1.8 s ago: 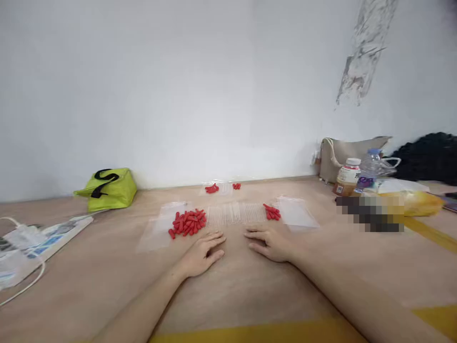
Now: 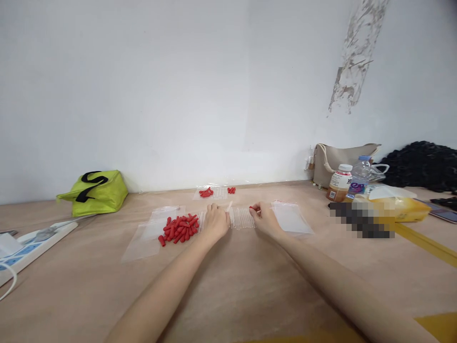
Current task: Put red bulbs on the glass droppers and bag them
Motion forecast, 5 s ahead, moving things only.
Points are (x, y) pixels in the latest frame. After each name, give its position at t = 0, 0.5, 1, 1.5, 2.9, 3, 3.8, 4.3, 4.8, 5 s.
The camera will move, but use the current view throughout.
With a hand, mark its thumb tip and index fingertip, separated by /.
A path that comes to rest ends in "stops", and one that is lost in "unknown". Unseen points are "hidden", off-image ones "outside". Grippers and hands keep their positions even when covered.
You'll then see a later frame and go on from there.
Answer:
red rubber bulb: (256, 208) (238, 232) (238, 236) (237, 237) (240, 239) (238, 239) (239, 236) (249, 208) (253, 201) (254, 205)
clear glass dropper tube: (229, 208) (221, 233) (225, 237) (225, 238) (226, 242) (225, 242) (226, 241) (244, 227) (257, 216) (257, 218)
left hand: (226, 213)/(225, 216) (214, 238)/(219, 236) (214, 241)/(224, 237) (212, 244)/(225, 237) (220, 243)/(220, 245) (219, 243)/(219, 246) (220, 243)/(221, 247) (223, 243)/(226, 242) (223, 245)/(223, 250) (223, 245)/(222, 250)
right hand: (251, 209)/(251, 210) (236, 235)/(232, 232) (235, 239)/(234, 237) (235, 239)/(232, 242) (237, 242)/(238, 242) (236, 242)/(238, 243) (234, 241)/(234, 240) (241, 219)/(238, 222) (256, 207)/(256, 211) (255, 210)/(257, 211)

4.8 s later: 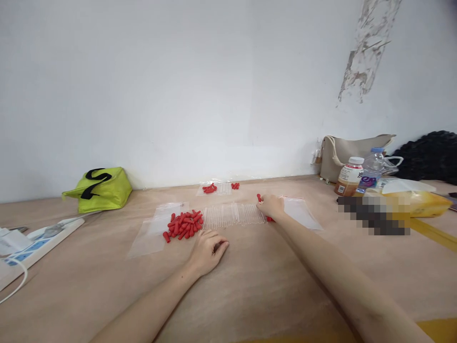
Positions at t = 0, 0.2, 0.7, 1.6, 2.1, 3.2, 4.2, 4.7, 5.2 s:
red rubber bulb: hidden hidden hidden (267, 201) (245, 211) (240, 234) (240, 243) (240, 231) (254, 201)
clear glass dropper tube: hidden hidden hidden hidden (224, 213) (229, 237) (231, 244) (229, 233) (246, 223)
left hand: (228, 242)/(229, 247) (228, 242)/(228, 247) (225, 231)/(223, 234) (237, 207)/(230, 209) (225, 219)/(224, 221) (224, 240)/(232, 236) (227, 245)/(236, 242) (224, 237)/(230, 232) (229, 249)/(233, 241)
right hand: (261, 204)/(261, 207) (260, 206)/(262, 208) (271, 208)/(271, 208) (266, 201)/(267, 203) (242, 214)/(247, 214) (237, 239)/(233, 239) (237, 246)/(236, 245) (238, 234)/(234, 232) (250, 203)/(252, 196)

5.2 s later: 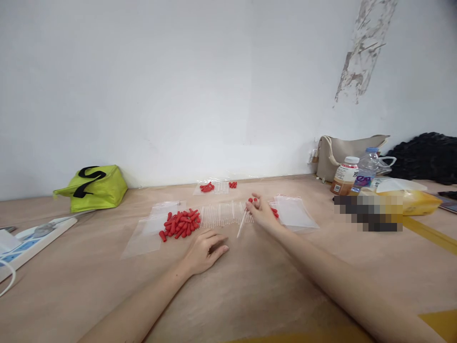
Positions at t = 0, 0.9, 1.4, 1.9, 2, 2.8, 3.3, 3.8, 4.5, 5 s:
red rubber bulb: (251, 200) (263, 202) stops
clear glass dropper tube: (243, 222) (262, 213) (262, 213) (262, 213) (262, 213) (262, 213) (262, 213) (262, 213) (262, 213) hidden
red rubber bulb: hidden hidden hidden hidden (276, 193) (242, 226) (238, 233) (238, 236) (238, 239) (257, 199)
clear glass dropper tube: hidden hidden hidden hidden hidden (224, 234) (227, 236) (229, 237) (228, 242) (240, 214)
left hand: (226, 247)/(230, 240) (224, 245)/(229, 242) (230, 209)/(227, 211) (234, 205)/(228, 203) (235, 204)/(230, 203) (221, 236)/(225, 235) (223, 238)/(227, 239) (224, 240)/(228, 241) (227, 242)/(230, 245) (224, 237)/(223, 219)
right hand: (247, 202)/(250, 194) (269, 202)/(272, 204) (272, 210)/(276, 214) (272, 201)/(273, 205) (271, 198)/(271, 196) (241, 230)/(236, 228) (237, 238)/(230, 235) (236, 240)/(233, 240) (232, 244)/(234, 243) (251, 202)/(249, 194)

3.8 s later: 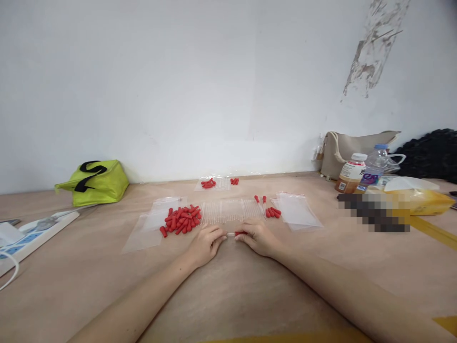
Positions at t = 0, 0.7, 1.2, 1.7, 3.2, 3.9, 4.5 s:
red rubber bulb: (239, 233) (239, 237) (259, 196) hidden (261, 198) stops
clear glass dropper tube: (229, 234) (229, 239) (241, 211) hidden hidden hidden hidden
clear glass dropper tube: hidden hidden hidden hidden hidden (226, 207) (229, 227)
left hand: (225, 237)/(228, 238) (228, 239)/(230, 242) (225, 234)/(224, 216) (226, 237)/(228, 234) (226, 203)/(217, 204) (225, 207)/(226, 212) (223, 231)/(228, 230)
right hand: (236, 237)/(233, 237) (233, 241)/(234, 240) (252, 199)/(251, 191) unknown

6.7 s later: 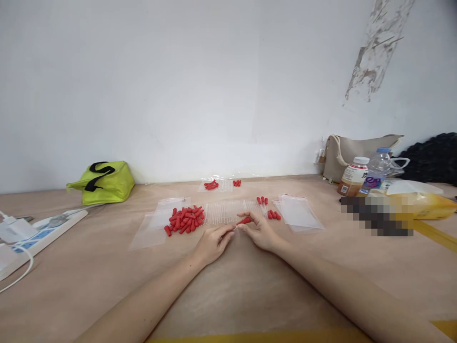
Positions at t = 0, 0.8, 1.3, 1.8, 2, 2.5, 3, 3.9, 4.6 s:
red rubber bulb: (246, 220) (262, 192) (262, 196) stops
clear glass dropper tube: (235, 227) (265, 207) hidden hidden hidden hidden hidden hidden hidden
red rubber bulb: hidden hidden hidden hidden (282, 206) (255, 232) (255, 230) (243, 222) (244, 229)
left hand: (232, 233)/(237, 228) (233, 237)/(238, 231) (233, 237)/(238, 231) (233, 236)/(238, 231) (232, 235)/(237, 231) (241, 205)/(238, 207) (247, 202)/(242, 202) (224, 230)/(228, 229) (227, 233)/(231, 235)
right hand: (239, 224)/(237, 216) (258, 193)/(260, 193) (275, 203)/(276, 205) unknown

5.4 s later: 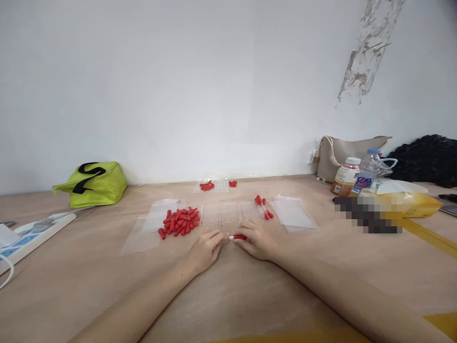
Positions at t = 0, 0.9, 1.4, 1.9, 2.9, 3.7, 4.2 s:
red rubber bulb: (239, 237) (268, 190) (258, 193) hidden hidden hidden hidden
clear glass dropper tube: (229, 237) (264, 207) (260, 208) hidden hidden hidden hidden
red rubber bulb: hidden hidden hidden hidden hidden (252, 200) (238, 222)
left hand: (225, 239)/(229, 242) (226, 242)/(228, 232) (225, 242)/(228, 238) (227, 241)/(229, 237) (218, 216)/(217, 216) unknown
right hand: (237, 240)/(233, 240) (261, 188)/(263, 188) (254, 196)/(256, 195) (270, 210)/(272, 210) (243, 209)/(244, 208) (252, 206)/(249, 201) (238, 226)/(233, 224)

